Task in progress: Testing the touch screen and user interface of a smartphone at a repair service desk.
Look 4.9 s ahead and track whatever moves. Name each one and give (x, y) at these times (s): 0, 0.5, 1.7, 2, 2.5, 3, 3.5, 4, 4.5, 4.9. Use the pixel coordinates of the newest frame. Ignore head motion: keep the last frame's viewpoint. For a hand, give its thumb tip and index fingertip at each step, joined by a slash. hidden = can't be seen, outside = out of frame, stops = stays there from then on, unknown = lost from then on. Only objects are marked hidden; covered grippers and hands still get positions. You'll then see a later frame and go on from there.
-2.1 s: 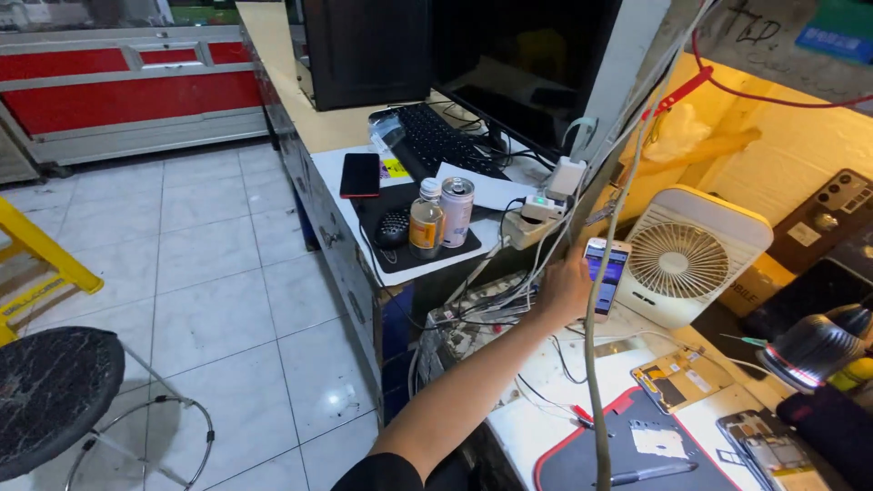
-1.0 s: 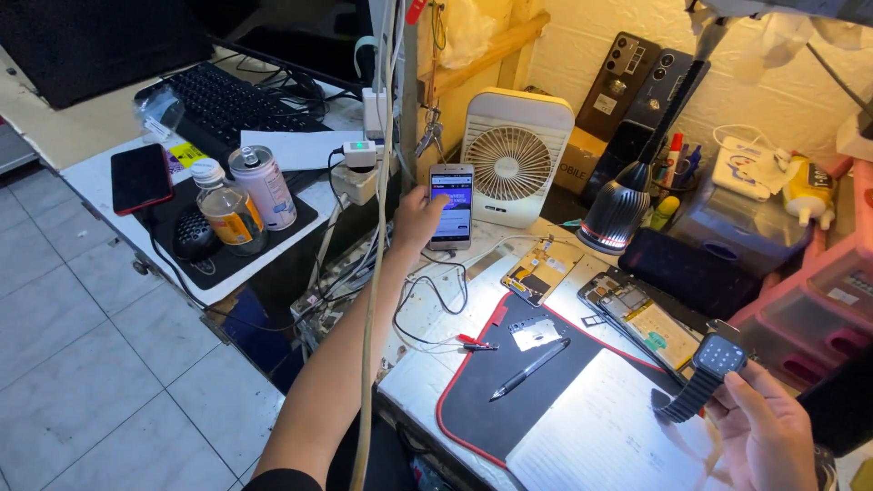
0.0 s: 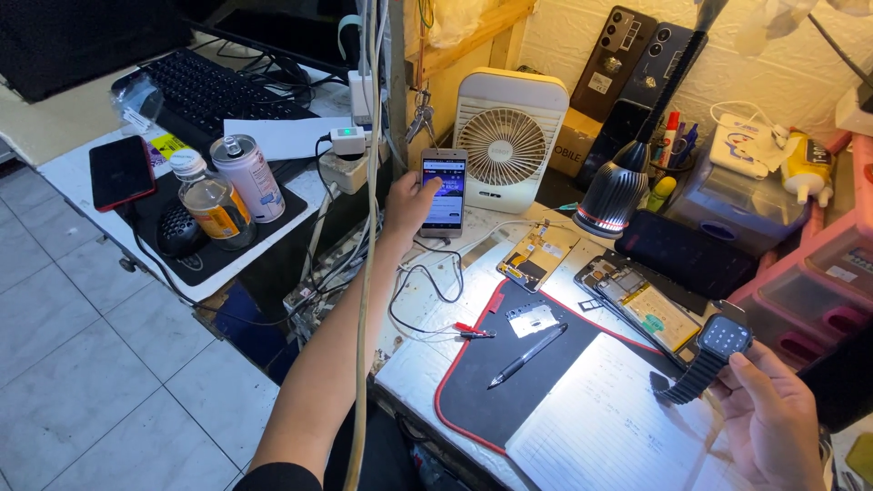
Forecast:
black smartwatch: (719, 342) (718, 343) outside (868, 345) (772, 133) (772, 135) (773, 140) (772, 138) (775, 142) (777, 145)
left hand: (438, 180)/(439, 179) (468, 204)/(415, 171) (471, 223)/(463, 196) (474, 232)/(472, 198) (475, 233)/(481, 208) (478, 234)/(479, 211) (479, 235)/(480, 213) (477, 234)/(478, 213) (484, 226)/(485, 210) (479, 225)/(478, 212)
right hand: (739, 355)/(717, 329) (737, 355)/(714, 331) outside (820, 356)/outside (753, 146)/(781, 115) (785, 157)/(816, 141) (774, 157)/(819, 136) (775, 141)/(830, 128) (687, 170)/(659, 124) outside

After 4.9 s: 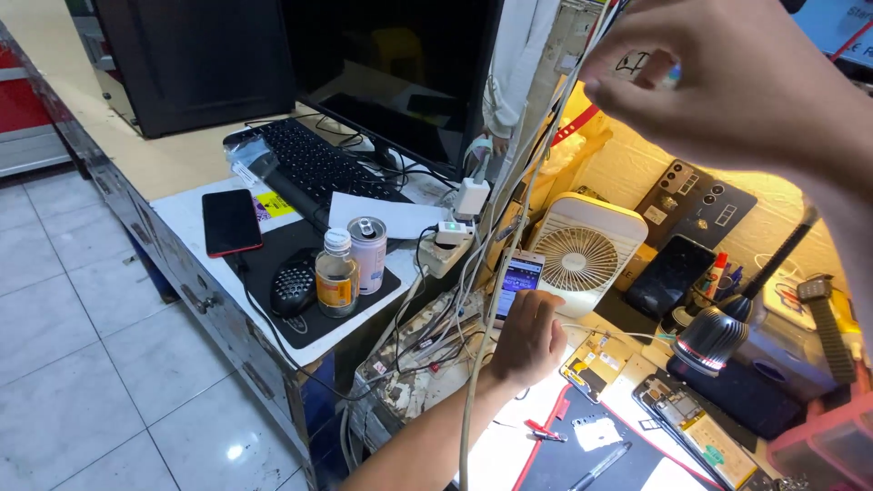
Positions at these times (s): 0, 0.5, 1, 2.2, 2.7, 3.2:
left hand: (554, 320)/(559, 309) (556, 320)/(560, 307) (555, 319)/(562, 306) (543, 319)/(561, 306) (541, 314)/(555, 300) (542, 308)/(550, 294)

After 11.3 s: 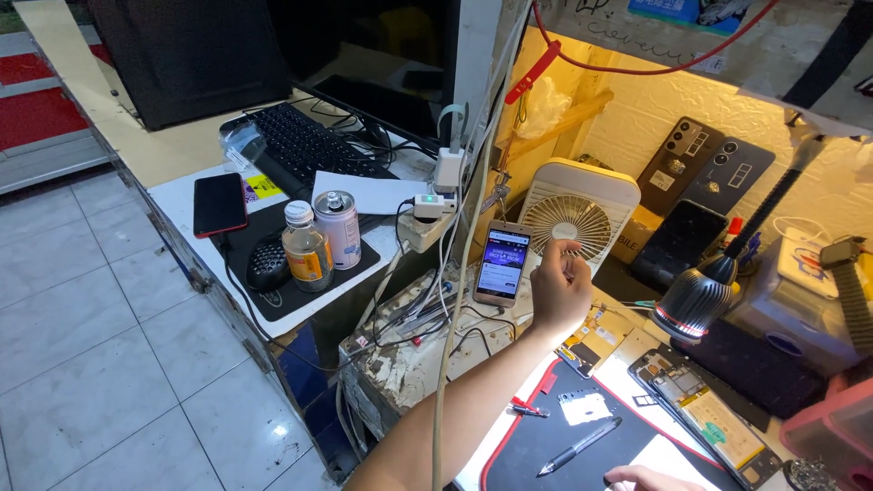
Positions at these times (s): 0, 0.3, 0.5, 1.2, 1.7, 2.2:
left hand: (578, 263)/(581, 252) (578, 262)/(581, 255) (577, 260)/(581, 254) (577, 258)/(582, 251) (613, 271)/(614, 283) (635, 331)/(635, 329)

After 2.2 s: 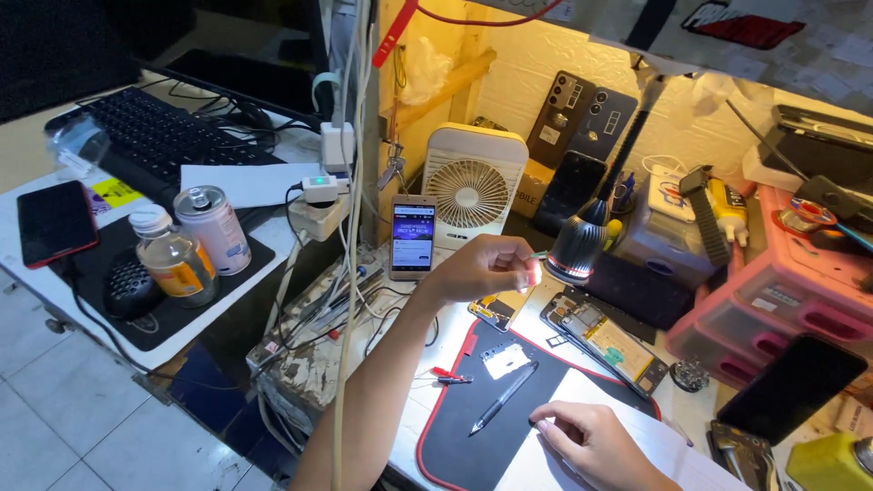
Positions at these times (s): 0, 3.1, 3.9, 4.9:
left hand: (534, 281)/(534, 279) (512, 241)/(517, 203) (505, 235)/(510, 198) (535, 262)/(542, 254)

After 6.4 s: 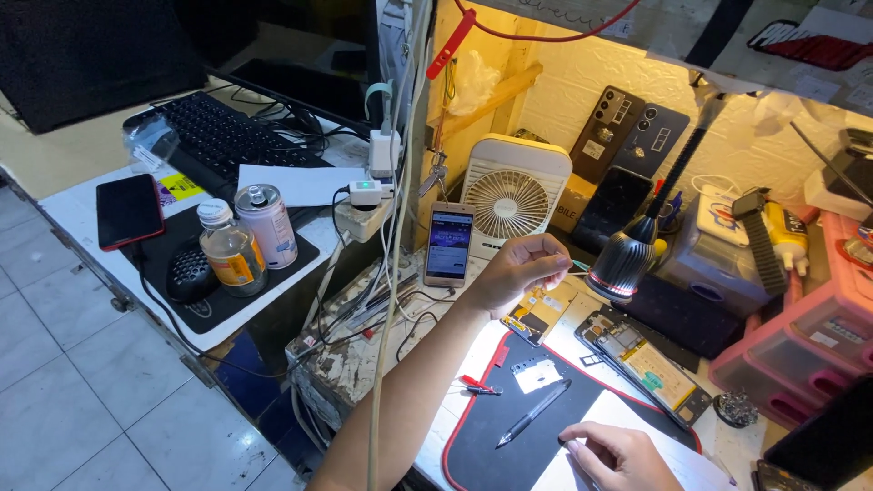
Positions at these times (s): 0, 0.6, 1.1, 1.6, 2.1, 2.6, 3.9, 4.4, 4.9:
smartphone in red case: hidden hidden hidden hidden hidden hidden outside outside (730, 82)
left hand: (565, 266)/(565, 271) (568, 275)/(573, 275) (570, 276)/(572, 278) (546, 256)/(549, 261) (539, 247)/(540, 260) (540, 249)/(544, 259) (540, 243)/(541, 256) (543, 247)/(543, 258) (551, 251)/(559, 254)

